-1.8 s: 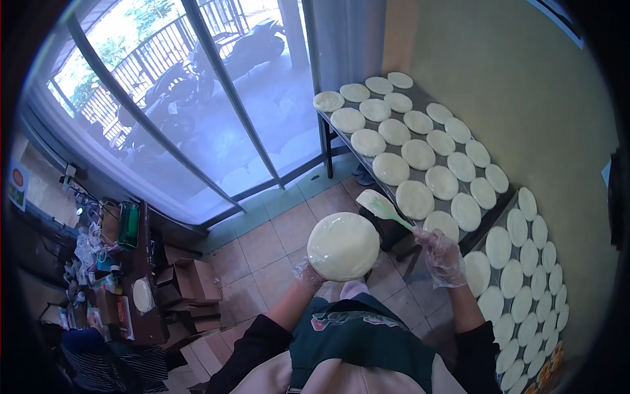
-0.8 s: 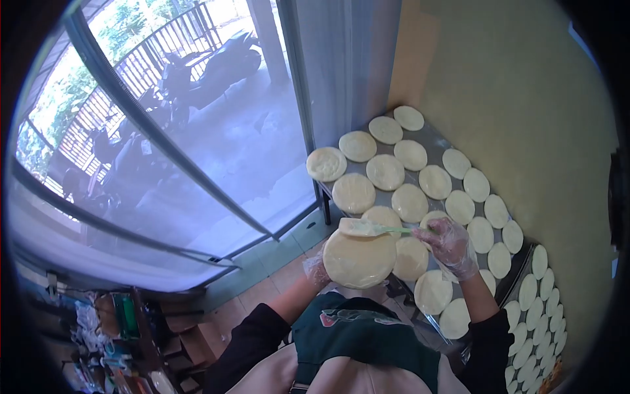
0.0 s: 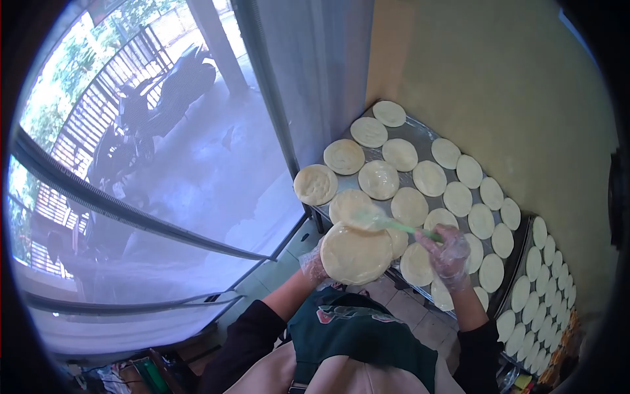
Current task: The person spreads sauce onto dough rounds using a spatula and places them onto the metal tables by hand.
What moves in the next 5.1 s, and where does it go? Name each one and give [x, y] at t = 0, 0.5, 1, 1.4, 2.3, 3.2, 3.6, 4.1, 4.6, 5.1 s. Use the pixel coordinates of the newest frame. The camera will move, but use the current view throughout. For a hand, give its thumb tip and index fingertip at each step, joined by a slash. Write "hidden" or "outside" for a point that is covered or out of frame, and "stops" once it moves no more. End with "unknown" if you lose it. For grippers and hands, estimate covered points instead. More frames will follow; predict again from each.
green spatula: [388, 223] [417, 239] [446, 231] [459, 240] [441, 250] [457, 282] [456, 308] outside outside outside
dough round: [356, 252] [366, 247] [384, 213] [393, 126] [413, 133] [420, 133] stops
dough round: [446, 154] [446, 154] [446, 154] [446, 154] [446, 154] [446, 153] [442, 139] [524, 334] outside outside
left hand: [341, 228]/[362, 226] [352, 228]/[371, 223] [392, 227]/[393, 199] [397, 128]/[403, 122] [403, 104]/[406, 116] [441, 144]/[437, 151] [431, 129]/[432, 127] [524, 352]/[520, 364] outside outside
right hand: [430, 243]/[417, 232] [452, 262]/[447, 256] [460, 263]/[462, 251] [449, 276]/[457, 267] [430, 281]/[441, 272] [433, 306]/[445, 304] [442, 317]/[448, 318] outside outside outside

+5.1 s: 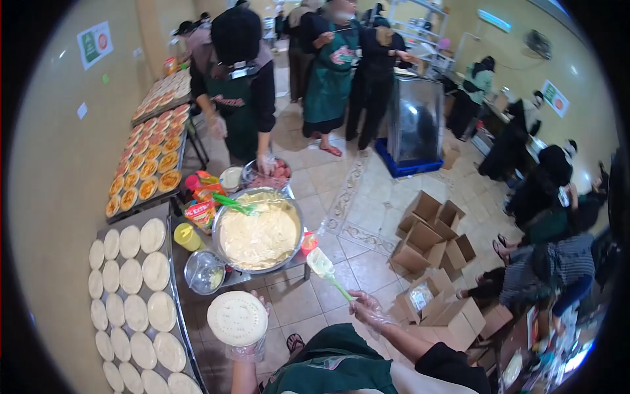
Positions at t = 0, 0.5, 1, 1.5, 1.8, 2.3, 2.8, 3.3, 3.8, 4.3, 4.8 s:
green spatula: [330, 275] [286, 243] [263, 256] [268, 262] [266, 262] [275, 262] [272, 263] [255, 270] [263, 314] [244, 390] outside
dough round: [237, 318] [260, 313] [258, 324] [243, 319] [247, 317] [256, 309] [246, 289] [242, 289] [236, 352] outside outside
left hand: [220, 309]/[242, 293] [248, 317]/[256, 296] [246, 329]/[251, 309] [232, 326]/[237, 305] [238, 321]/[244, 301] [246, 312]/[252, 295] [238, 293]/[238, 278] [236, 288]/[237, 273] [236, 342]/[218, 333] outside outside
right hand: [349, 304]/[347, 294] [316, 232]/[307, 231] [281, 253]/[274, 249] [282, 261]/[279, 260] [279, 261]/[279, 263] [297, 258]/[294, 259] [300, 261]/[293, 258] [294, 258]/[285, 259] [294, 286]/[279, 296] [271, 357]/[259, 374] outside

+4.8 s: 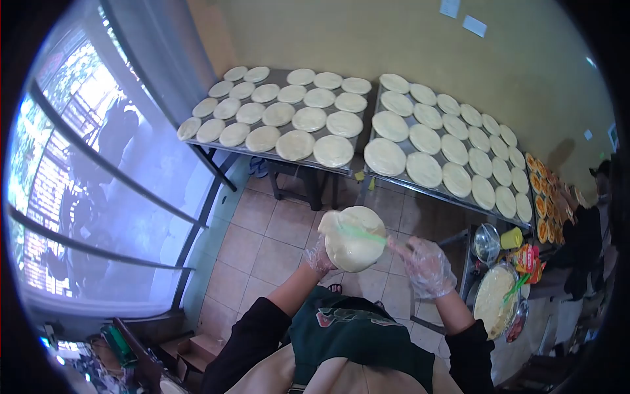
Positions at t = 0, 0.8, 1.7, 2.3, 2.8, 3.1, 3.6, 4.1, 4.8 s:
green spatula: [354, 232] [285, 202] [188, 143] [155, 148] [171, 143] [175, 141] [176, 133] [201, 115] [218, 93]
dough round: [355, 238] [277, 208] [201, 178] [177, 168] [169, 157] [168, 152] [164, 150] [174, 140] [195, 114]
left hand: [341, 226]/[361, 222] [261, 200]/[275, 187] [189, 176]/[199, 162] [166, 165]/[176, 153] [167, 154]/[172, 146] [161, 155]/[168, 146] [154, 156]/[160, 144] [164, 144]/[170, 134] [184, 116]/[194, 109]
right hand: [407, 257]/[391, 243] [334, 197]/[312, 194] [217, 133]/[203, 131] [179, 133]/[164, 137] [195, 125]/[178, 128] [200, 127]/[184, 127] [199, 123]/[184, 122] [217, 124]/[209, 117] [235, 99]/[230, 92]

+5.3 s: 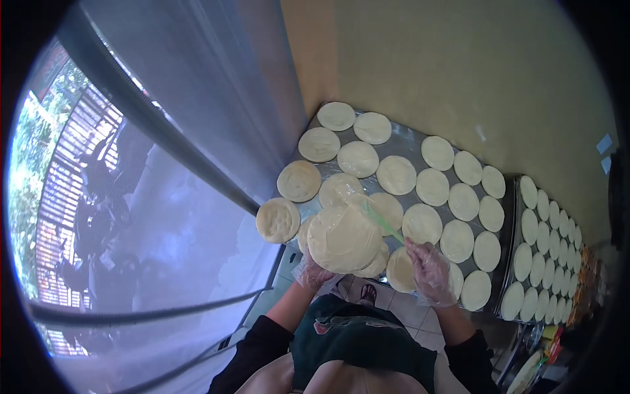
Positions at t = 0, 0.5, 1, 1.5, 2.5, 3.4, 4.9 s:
green spatula: [375, 217] [372, 200] [348, 204] [395, 191] [478, 233] [460, 229] [446, 216]
dough round: [344, 237] [329, 225] [337, 227] [345, 222] [403, 140] stops
left hand: [320, 226]/[344, 217] [325, 214]/[343, 203] [332, 204]/[353, 208] [345, 206]/[361, 201] [383, 115]/[399, 125] [410, 108]/[409, 120] [388, 127]/[393, 137]
right hand: [412, 255]/[408, 242] [402, 237]/[397, 224] [402, 229]/[387, 210] [430, 218]/[422, 204] [487, 265]/[490, 252] [473, 260]/[475, 248] [462, 249]/[464, 235]

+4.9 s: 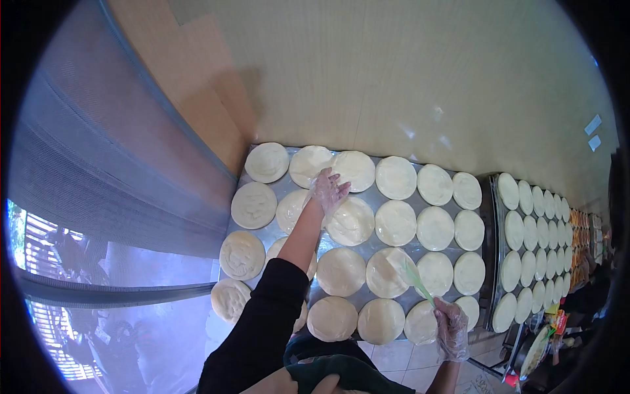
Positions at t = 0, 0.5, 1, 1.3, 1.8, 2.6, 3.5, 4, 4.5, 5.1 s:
green spatula: [413, 279] [409, 275] [409, 276] [407, 275] [407, 275] [409, 277] [391, 279] [411, 283] [461, 335] [504, 389]
dough round: [267, 163] [267, 163] [267, 163] [267, 163] [267, 163] [267, 163] [266, 161] [250, 154] [440, 283] [500, 362]
left hand: [329, 166]/[338, 175] [322, 176]/[331, 180] [329, 172]/[347, 169] [333, 172]/[349, 169] [330, 170]/[341, 165] [296, 159]/[302, 159] [256, 165]/[246, 153] [235, 155]/[236, 150] [464, 308]/[476, 276] [514, 355]/[515, 364]
right hand: [436, 313]/[437, 301] [435, 308]/[434, 299] [433, 308]/[432, 299] [432, 308]/[430, 297] [433, 308]/[431, 296] [433, 308]/[433, 297] [418, 311]/[416, 299] [413, 328]/[415, 317] [449, 371]/[452, 356] outside

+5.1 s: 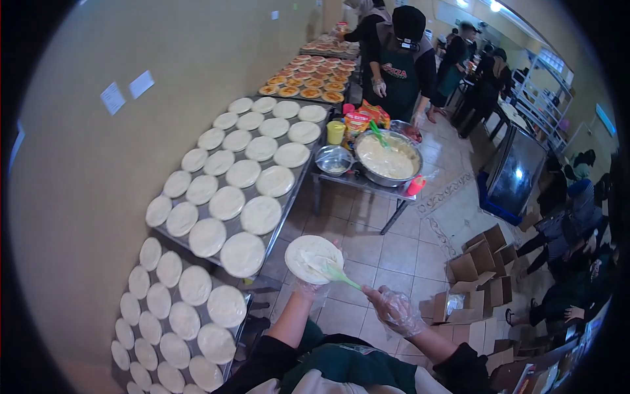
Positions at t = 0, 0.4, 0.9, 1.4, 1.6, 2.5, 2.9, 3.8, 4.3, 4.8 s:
green spatula: [336, 273] [392, 207] [388, 169] [386, 176] [389, 177] [389, 177] [388, 175] [373, 153] [377, 156] [363, 154]
dough round: [314, 259] [339, 200] [347, 181] [359, 164] [357, 165] [364, 173] [364, 173] [366, 141] [358, 144] [352, 151]
left hand: [298, 247]/[322, 238] [332, 198]/[351, 195] [331, 191]/[348, 188] [338, 183]/[352, 175] [337, 182]/[350, 175] [346, 188]/[358, 181] [346, 188]/[358, 182] [345, 157]/[357, 150] [338, 162]/[347, 152] [335, 174]/[332, 166]
right hand: [376, 301]/[365, 287] [416, 224]/[413, 221] [400, 172]/[398, 171] [396, 176]/[396, 179] [400, 177]/[397, 178] [408, 178]/[406, 181] [408, 175]/[406, 177] [402, 154]/[397, 155] [403, 153]/[396, 151] [396, 159]/[385, 154]

